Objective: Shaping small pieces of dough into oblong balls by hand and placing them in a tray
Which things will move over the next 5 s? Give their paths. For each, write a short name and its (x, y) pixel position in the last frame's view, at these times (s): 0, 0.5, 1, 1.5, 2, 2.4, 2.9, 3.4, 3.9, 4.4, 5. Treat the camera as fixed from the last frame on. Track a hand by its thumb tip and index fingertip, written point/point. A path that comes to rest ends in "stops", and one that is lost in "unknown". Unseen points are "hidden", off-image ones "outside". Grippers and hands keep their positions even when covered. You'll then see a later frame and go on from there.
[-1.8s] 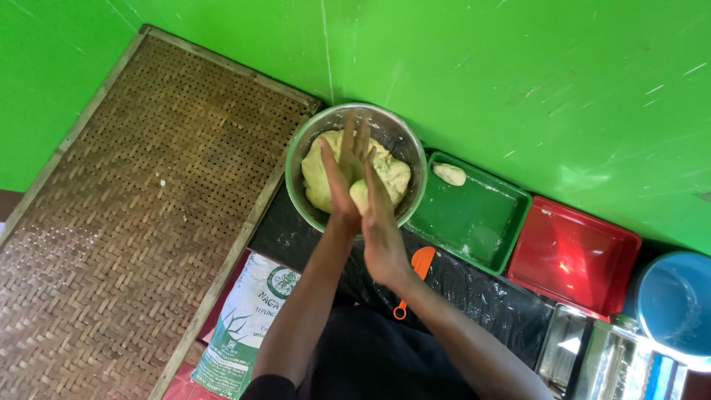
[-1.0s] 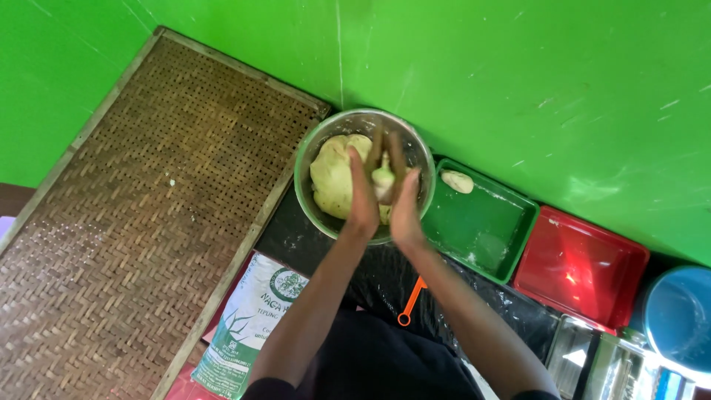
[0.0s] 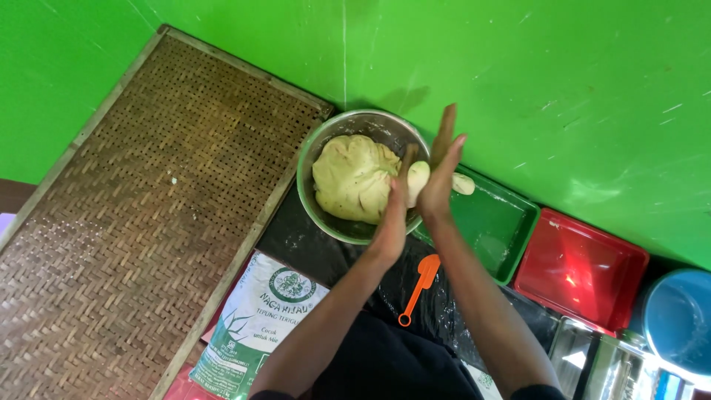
oblong dough piece: (417, 181) (395, 182) (374, 190) (377, 192) (414, 190) (397, 199) (388, 194) (392, 197) (399, 195) (454, 207) (439, 200)
left hand: (399, 155)/(404, 146) (364, 148)/(394, 125) (328, 133)/(355, 119) (359, 146)/(378, 152) (428, 212)/(419, 180) (411, 193)/(400, 182) (371, 145)/(374, 146) (388, 182)/(398, 180) (375, 174)/(395, 163) (382, 205)/(395, 202) (361, 208)/(371, 210)
right hand: (463, 134)/(452, 104) (429, 170)/(412, 134) (402, 179)/(388, 155) (413, 168)/(392, 166) (477, 145)/(470, 123) (445, 154)/(422, 145) (431, 152)/(411, 131) (410, 163)/(415, 129) (408, 206)/(417, 173) (453, 219)/(457, 199) (442, 211)/(447, 200)

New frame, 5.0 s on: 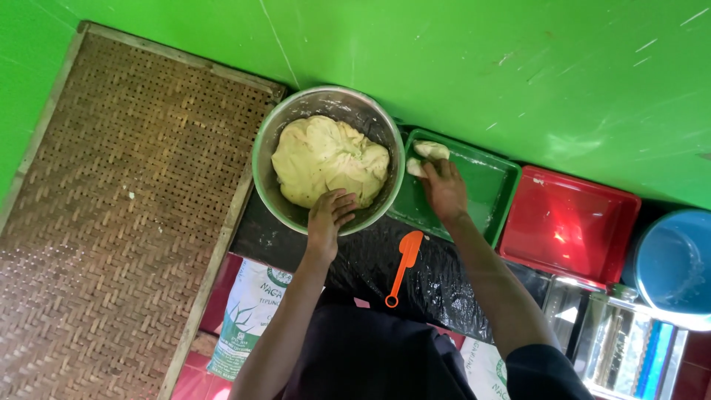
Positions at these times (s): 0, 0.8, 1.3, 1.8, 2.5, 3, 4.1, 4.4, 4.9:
oblong dough piece: (418, 168) (426, 171) (432, 174) stops
left hand: (332, 193)/(344, 191) (337, 194)/(348, 193) (346, 196)/(330, 166) (345, 198)/(343, 143) (358, 194)/(344, 143) (360, 199)/(347, 143) (363, 190)/(357, 149) (362, 189)/(357, 146) (345, 178)/(358, 145)
right hand: (422, 179)/(426, 167) (438, 180)/(438, 163) (388, 173)/(386, 148) (363, 182)/(356, 153) (361, 186)/(363, 169) (369, 200)/(366, 190) (366, 184)/(375, 171) (367, 181)/(374, 174) (368, 192)/(374, 188)

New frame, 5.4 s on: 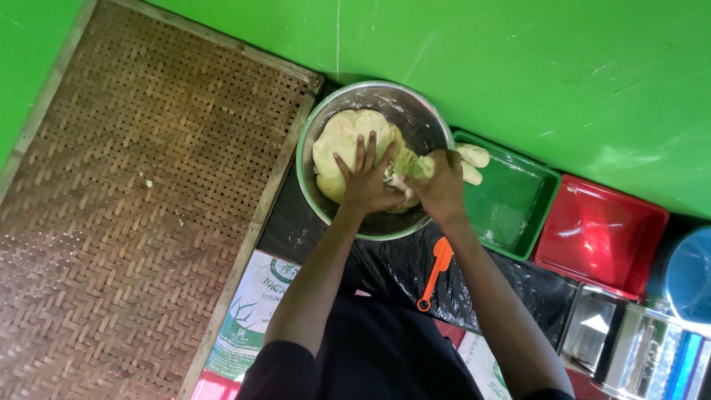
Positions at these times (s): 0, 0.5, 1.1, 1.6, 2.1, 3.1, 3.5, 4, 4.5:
small lump of dough: (413, 169) (410, 174) (414, 196) (407, 174) (407, 170) (424, 171) (410, 168) (408, 183) (382, 145)
left hand: (404, 195)/(392, 141) (397, 196)/(399, 143) (393, 195)/(398, 146) (394, 192)/(399, 145) (388, 180)/(396, 140) (391, 191)/(390, 151) (392, 180)/(391, 149) (389, 177)/(391, 141) (358, 143)/(364, 129)
right hand: (411, 177)/(431, 158) (397, 192)/(409, 174) (406, 199)/(408, 185) (398, 191)/(403, 177) (397, 183)/(407, 180) (439, 153)/(425, 148) (403, 187)/(411, 166) (400, 186)/(399, 182) (406, 133)/(387, 117)

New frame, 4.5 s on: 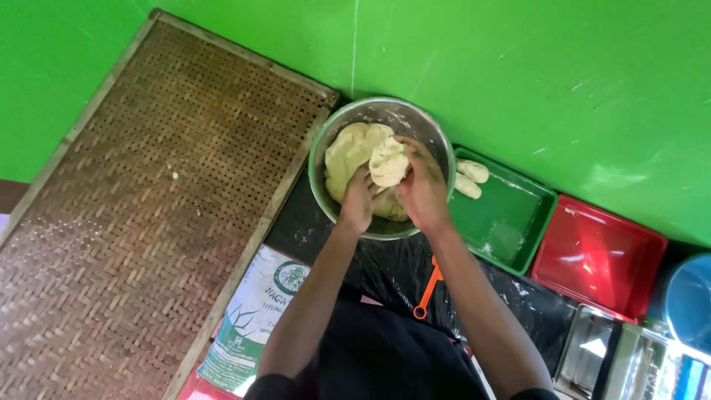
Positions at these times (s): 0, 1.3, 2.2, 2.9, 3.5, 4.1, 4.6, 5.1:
small lump of dough: (389, 163) (394, 182) hidden hidden (366, 184) (382, 174) (404, 169) (378, 177)
left hand: (368, 162)/(376, 153) (380, 149)/(389, 168) (378, 153)/(382, 139) (367, 148)/(374, 132) (340, 122)/(363, 88) (360, 131)/(367, 85) (393, 158)/(384, 117) (356, 135)/(365, 123)
right hand: (408, 149)/(393, 135) (422, 147)/(425, 128) (380, 175)/(380, 131) (370, 175)/(378, 125) (377, 195)/(368, 149) (406, 173)/(391, 117) (442, 112)/(415, 76) (403, 167)/(378, 121)

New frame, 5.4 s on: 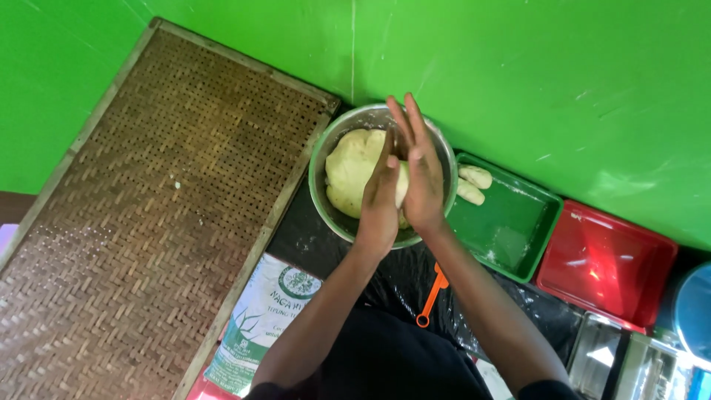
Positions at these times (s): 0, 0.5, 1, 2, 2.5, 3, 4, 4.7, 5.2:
small lump of dough: (401, 183) (390, 192) (411, 185) (420, 177) (387, 189) (404, 180) (394, 179) (398, 177) (421, 159)
left hand: (385, 153)/(388, 130) (380, 147)/(381, 126) (401, 174)/(383, 134) (419, 191)/(407, 157) (373, 150)/(384, 135) (394, 153)/(391, 129) (367, 121)/(385, 108) (358, 125)/(377, 106) (385, 142)/(413, 110)
right hand: (425, 150)/(409, 94) (398, 190)/(393, 142) (427, 140)/(401, 109) (447, 139)/(414, 153) (402, 163)/(390, 132) (411, 140)/(411, 105) (422, 175)/(408, 127) (441, 155)/(418, 122) (411, 199)/(390, 139)

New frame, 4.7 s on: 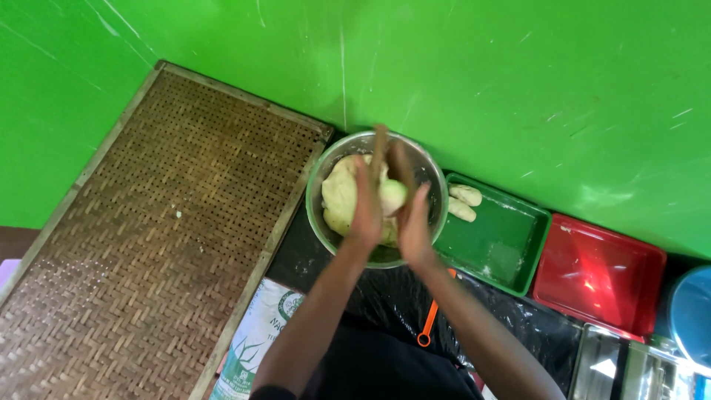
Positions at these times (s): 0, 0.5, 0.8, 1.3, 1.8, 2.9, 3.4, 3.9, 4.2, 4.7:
small lump of dough: (391, 197) (411, 179) (369, 195) (375, 194) (395, 181) (378, 196) (403, 204) (378, 208) (386, 207) (395, 208)
left hand: (351, 149)/(370, 129) (377, 164)/(402, 133) (325, 134)/(352, 105) (335, 148)/(371, 124) (407, 180)/(402, 162) (362, 165)/(380, 145) (404, 185)/(400, 146) (362, 168)/(396, 141) (383, 158)/(377, 133) (395, 170)/(388, 141)
right hand: (430, 175)/(408, 144) (402, 217)/(381, 161) (407, 202)/(384, 167) (406, 183)/(401, 139) (452, 134)/(448, 105) (413, 181)/(390, 132) (443, 169)/(423, 115) (385, 199)/(374, 160) (400, 191)/(390, 164) (412, 163)/(406, 126)

